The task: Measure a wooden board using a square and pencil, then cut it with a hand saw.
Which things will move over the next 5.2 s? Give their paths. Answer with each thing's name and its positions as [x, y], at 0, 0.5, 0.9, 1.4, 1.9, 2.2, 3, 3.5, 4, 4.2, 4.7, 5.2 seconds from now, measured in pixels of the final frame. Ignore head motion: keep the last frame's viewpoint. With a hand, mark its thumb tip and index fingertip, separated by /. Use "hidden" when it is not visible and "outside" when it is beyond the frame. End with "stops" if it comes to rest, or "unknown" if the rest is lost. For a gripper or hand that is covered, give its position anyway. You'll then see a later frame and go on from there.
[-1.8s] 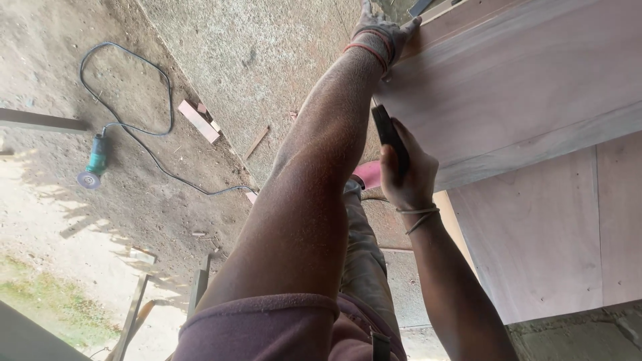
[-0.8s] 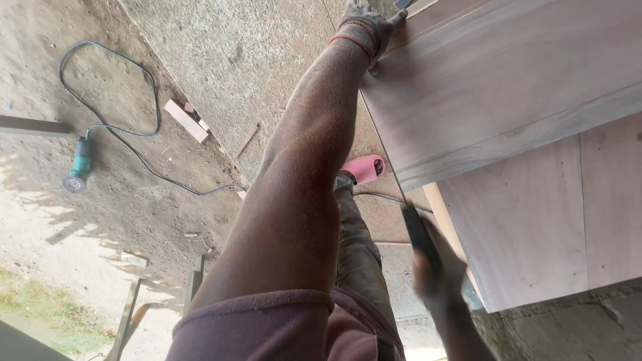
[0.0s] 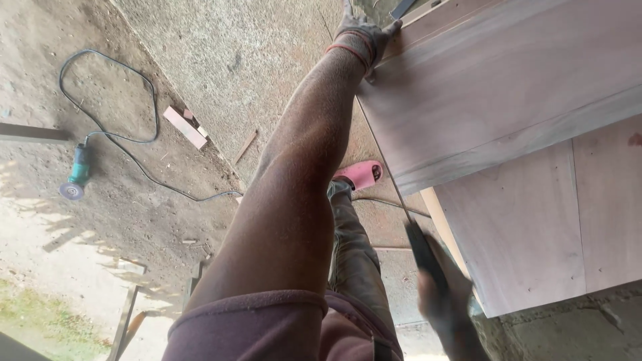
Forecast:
hand saw with black handle: [395, 187] [365, 117] [409, 226] [371, 139] [376, 146] [380, 158] [386, 175] [358, 111] [405, 223] [367, 132] [409, 234] [373, 148]
right hand: [424, 268]/[429, 235] [374, 156]/[384, 131] [447, 313]/[447, 284] [390, 193]/[400, 165] [396, 199]/[397, 170] [400, 219]/[408, 189] [408, 244]/[415, 213] [370, 151]/[376, 124] [439, 304]/[439, 278] [382, 178]/[387, 151] [427, 291]/[434, 258] [390, 200]/[398, 173]

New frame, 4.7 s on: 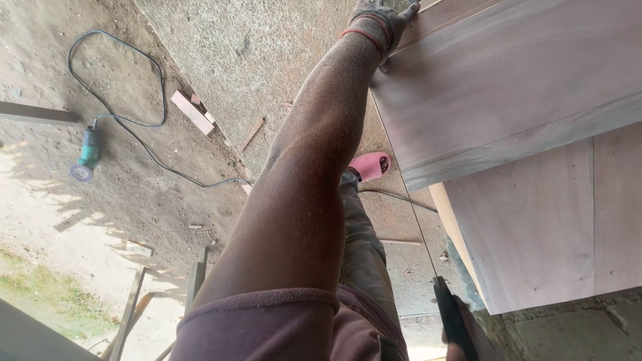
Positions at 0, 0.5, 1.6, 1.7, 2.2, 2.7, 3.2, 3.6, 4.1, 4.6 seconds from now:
hand saw with black handle: [419, 228] [386, 138] [408, 201] [396, 152] [413, 216] [375, 108] [391, 164] [398, 173] [375, 100] [411, 211]
left hand: [378, 72]/[415, 6] [380, 70]/[416, 3] [378, 73]/[413, 3] [377, 74]/[413, 6] [375, 66]/[411, 2] [375, 66]/[408, 2] [378, 69]/[411, 3] [382, 69]/[416, 3] [363, 70]/[397, 4] [375, 67]/[411, 0]
right hand: [436, 287]/[444, 253] [402, 193]/[411, 165] [438, 287]/[444, 259] [411, 216]/[419, 188] [448, 308]/[451, 278] [389, 152]/[397, 127] [410, 227]/[414, 198] [418, 245]/[426, 213] [382, 139]/[390, 112] [438, 289]/[443, 261]

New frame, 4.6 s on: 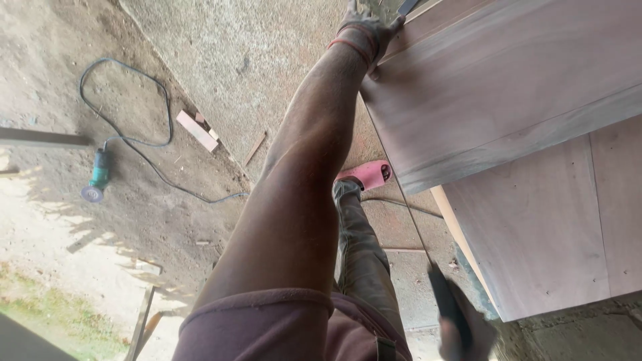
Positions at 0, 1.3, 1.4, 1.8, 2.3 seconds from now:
hand saw with black handle: [412, 218] [409, 207] [417, 229] [368, 114] [362, 111]
right hand: [442, 295]/[447, 266] [445, 311]/[452, 281] [465, 344]/[472, 317] [375, 147]/[384, 124] [368, 148]/[378, 135]

